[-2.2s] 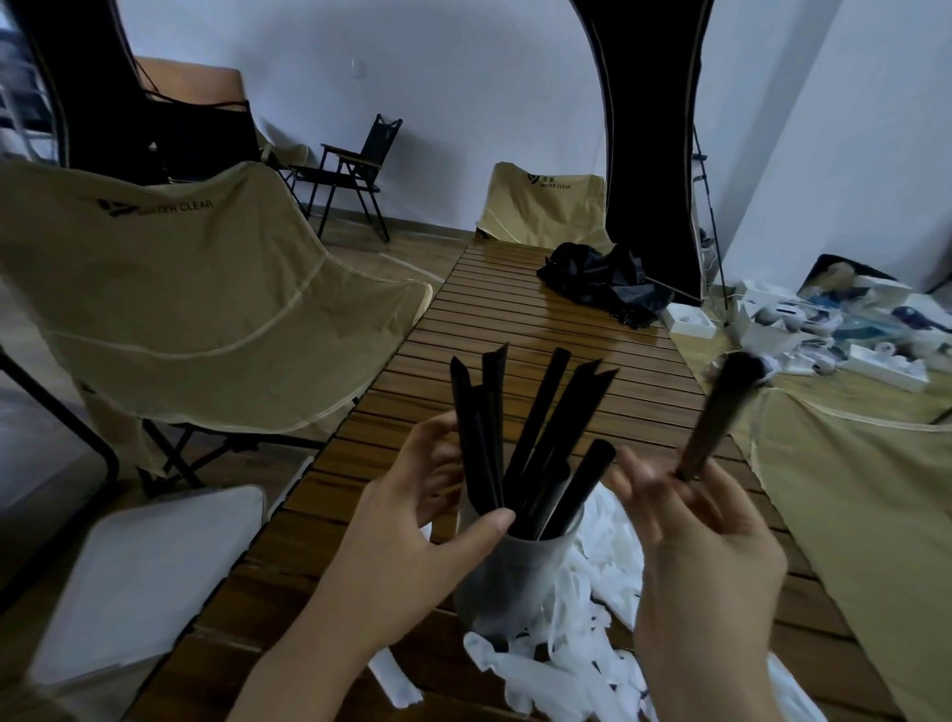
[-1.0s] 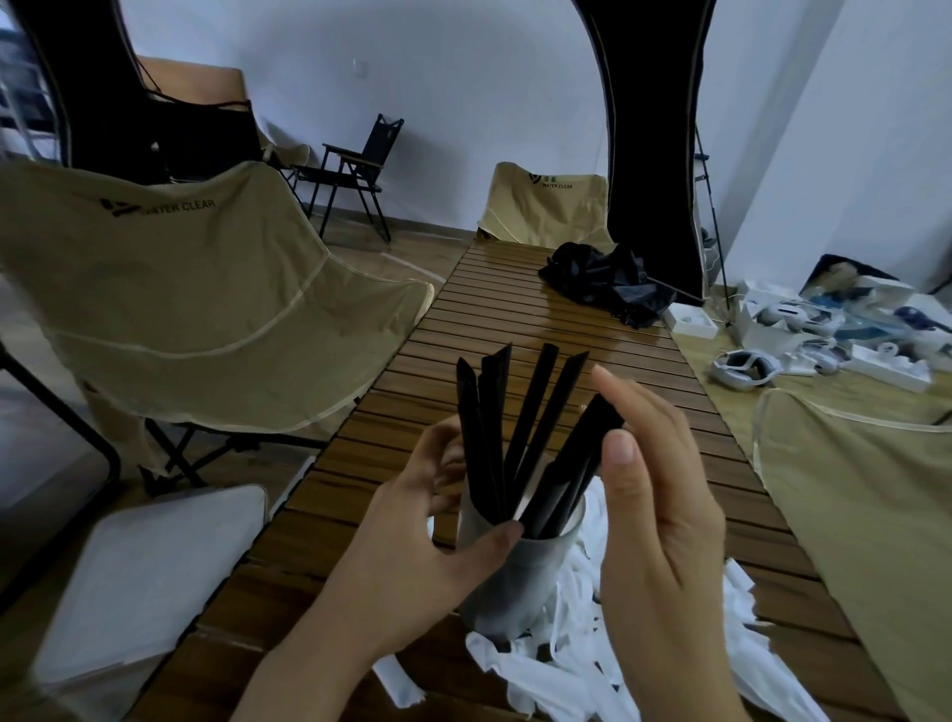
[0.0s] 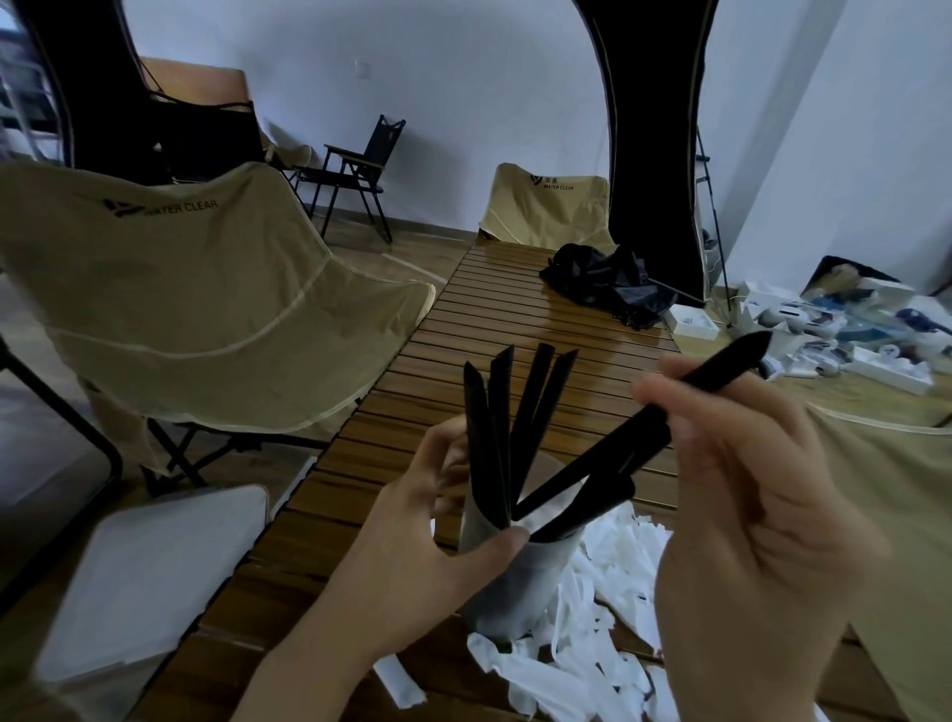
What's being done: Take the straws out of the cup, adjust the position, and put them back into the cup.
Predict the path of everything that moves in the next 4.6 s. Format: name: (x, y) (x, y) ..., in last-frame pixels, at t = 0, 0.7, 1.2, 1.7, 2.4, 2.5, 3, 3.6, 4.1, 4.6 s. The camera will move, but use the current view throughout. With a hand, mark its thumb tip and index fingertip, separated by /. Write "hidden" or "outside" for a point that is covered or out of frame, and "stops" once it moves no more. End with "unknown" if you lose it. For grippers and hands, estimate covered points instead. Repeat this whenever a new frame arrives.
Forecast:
black straw: (647, 421) (662, 475) (668, 498) (767, 457) (621, 468) (610, 465) (610, 459) hidden hidden hidden
black straw: hidden hidden hidden hidden (447, 387) (459, 389) (469, 369) (389, 384) (363, 299) (472, 302)
left hand: (526, 532)/(502, 440) (528, 517)/(501, 415) (515, 494)/(495, 439) (502, 467)/(506, 441) (470, 392)/(448, 308) (478, 404)/(417, 258) (432, 413)/(514, 339) (339, 388)/(322, 339) (460, 413)/(473, 414) (488, 438)/(500, 408)

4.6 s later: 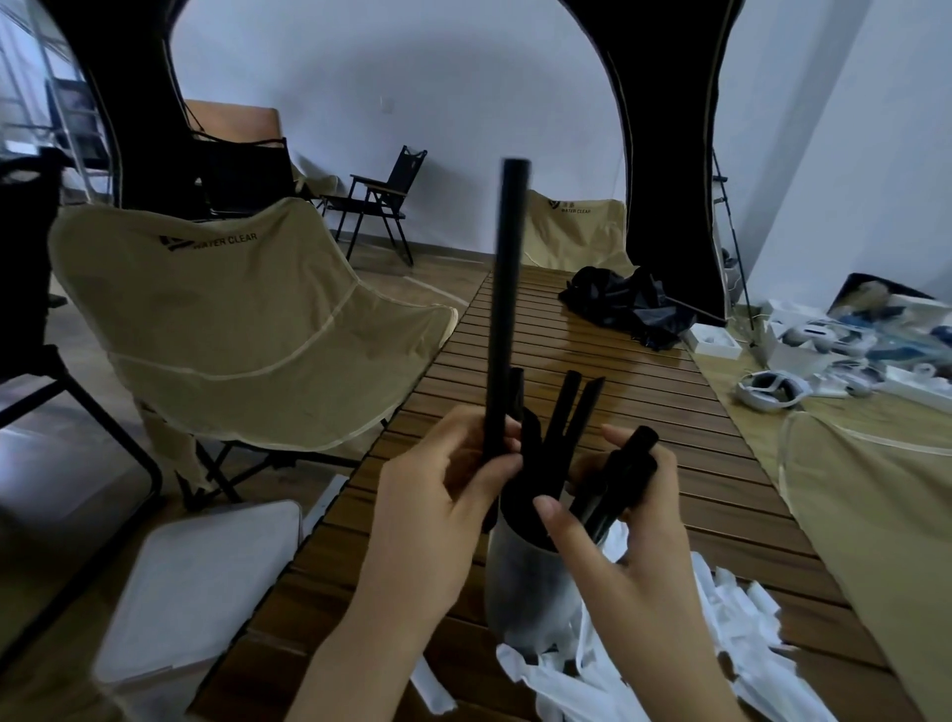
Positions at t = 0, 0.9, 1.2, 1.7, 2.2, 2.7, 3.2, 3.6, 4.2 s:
black straw: (501, 335) (491, 419) (520, 441) hidden hidden hidden hidden hidden hidden
black straw: hidden hidden hidden hidden hidden (495, 425) (489, 401) (383, 366) (420, 441)
left hand: (517, 457)/(527, 430) (522, 481)/(537, 428) (523, 449)/(522, 382) (548, 469)/(524, 374) (556, 471)/(531, 421) (505, 402)/(511, 388) (508, 423)/(522, 392) (391, 382)/(409, 317) (440, 444)/(378, 410)
right hand: (535, 509)/(589, 443) (521, 529)/(557, 480) (525, 524)/(553, 485) (519, 513)/(554, 472) (533, 493)/(580, 457) (523, 510)/(554, 480) (540, 507)/(562, 471) (537, 509)/(556, 469) (525, 517)/(543, 478)

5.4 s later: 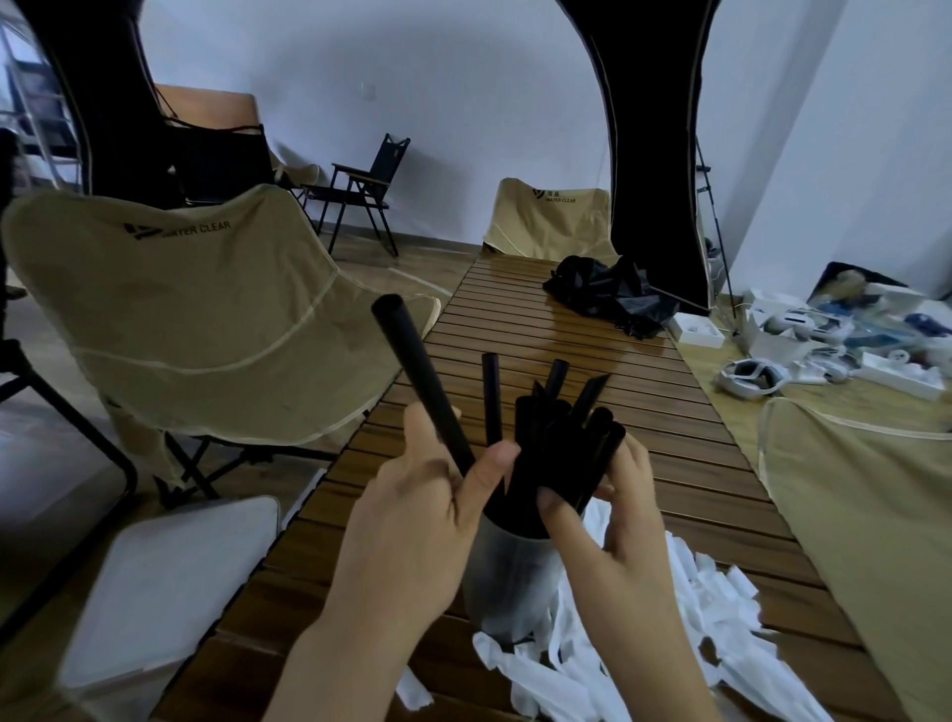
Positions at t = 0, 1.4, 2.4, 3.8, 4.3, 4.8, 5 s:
bunch of black straws: (547, 454) (526, 459) stops
black straw: hidden hidden (749, 441) (611, 472) (594, 470) (597, 477) (592, 481)
left hand: (505, 460)/(464, 408) (475, 441)/(491, 436) (477, 443)/(508, 448) (474, 439)/(525, 446) (499, 460)/(534, 492) (502, 471)/(541, 498) (489, 460)/(526, 487)

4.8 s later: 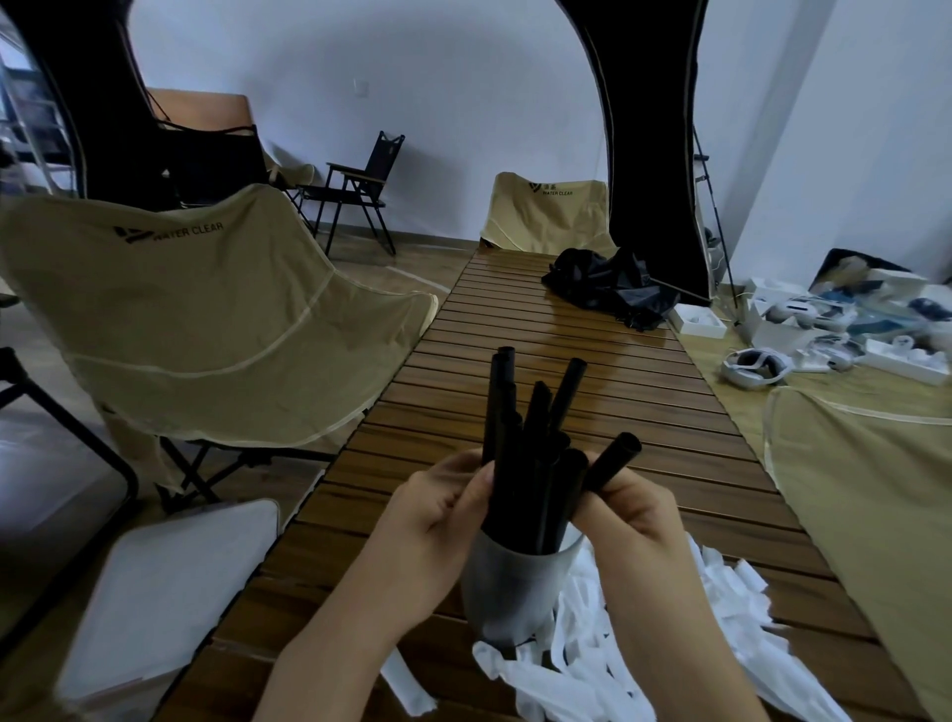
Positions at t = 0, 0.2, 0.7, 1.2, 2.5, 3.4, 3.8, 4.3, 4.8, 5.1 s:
bunch of black straws: (531, 467) (526, 462) (514, 454) (513, 448) (517, 449) (517, 448) (513, 444) (510, 441) (492, 442) (488, 439)
black straw: hidden hidden (673, 360) (734, 378) (769, 459) (612, 472) hidden hidden hidden hidden
left hand: (499, 469)/(541, 496) (485, 458)/(525, 485) (550, 511)/(479, 396) (550, 535)/(489, 410) (551, 537)/(492, 418) (561, 534)/(501, 419) (562, 510)/(515, 427) (550, 510)/(509, 438) (549, 498)/(519, 462) (547, 478)/(521, 449)
right hand: (559, 490)/(530, 486) (552, 493)/(532, 451) (656, 445)/(658, 360) (686, 465)/(760, 367) (627, 436)/(596, 464) (573, 496)/(592, 389) (564, 433)/(630, 327) (504, 473)/(488, 421) (534, 478)/(506, 429) (584, 457)/(553, 429)

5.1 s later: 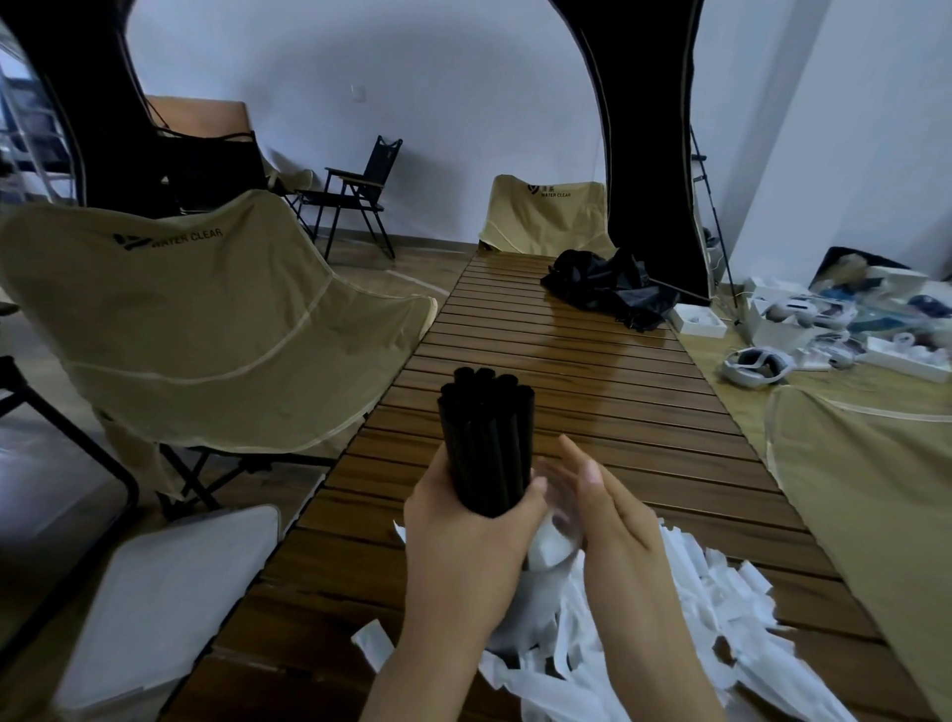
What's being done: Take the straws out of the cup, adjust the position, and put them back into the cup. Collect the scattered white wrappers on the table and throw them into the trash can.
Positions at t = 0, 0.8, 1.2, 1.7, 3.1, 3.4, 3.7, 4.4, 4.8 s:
translucent gray cup: (533, 584) (520, 583) (523, 578) (523, 578) (465, 470) (486, 443) (481, 452) (489, 451) (489, 451)
bunch of black straws: (488, 442) (512, 435) (517, 436) (517, 436) (463, 351) (495, 333) (486, 341) stops
pile of white wrappers: (690, 613) (690, 613) (690, 613) (690, 613) (690, 613) (690, 613) (690, 613) (608, 584) (591, 583)
left hand: (547, 481)/(521, 452) (531, 490)/(487, 423) (506, 487)/(475, 420) (481, 532)/(418, 464) (425, 554)/(423, 479) (460, 683)/(452, 556) (475, 653)/(455, 540) (490, 589)/(502, 534) (517, 536)/(465, 478)
right hand: (585, 460)/(553, 431) (590, 478)/(569, 454) (594, 514)/(591, 460) (656, 621)/(652, 529) (480, 444)/(481, 417) (499, 418)/(505, 393) (495, 436)/(496, 384) (572, 661)/(623, 564) (582, 652)/(599, 563)

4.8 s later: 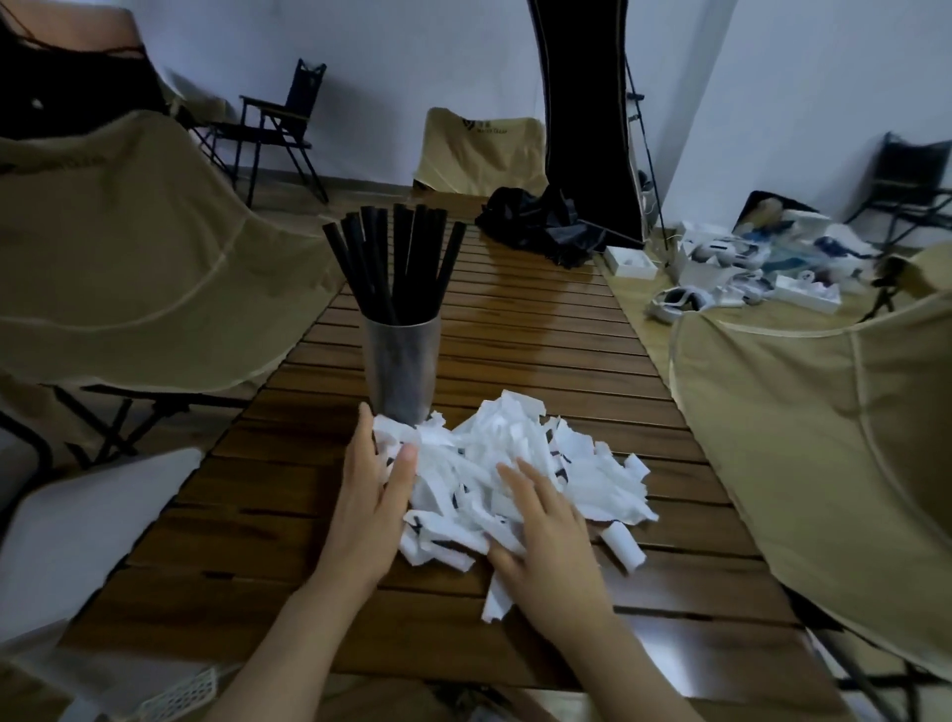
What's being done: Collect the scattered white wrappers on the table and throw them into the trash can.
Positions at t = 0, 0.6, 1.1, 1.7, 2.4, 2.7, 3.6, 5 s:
pile of white wrappers: (494, 479) (522, 470) (504, 458) (500, 466) (504, 459) (502, 461) (497, 475) (489, 475)
left hand: (416, 437)/(373, 395) (516, 535)/(483, 429) (464, 486)/(466, 454) (463, 497)/(475, 425) (456, 479)/(450, 437) (435, 482)/(458, 414) (462, 470)/(442, 452) (500, 537)/(469, 449)
right hand: (482, 534)/(498, 461) (530, 498)/(562, 440) (527, 480)/(532, 421) (460, 528)/(471, 460) (512, 493)/(523, 477) (519, 494)/(532, 452) (546, 482)/(533, 483) (498, 522)/(511, 486)

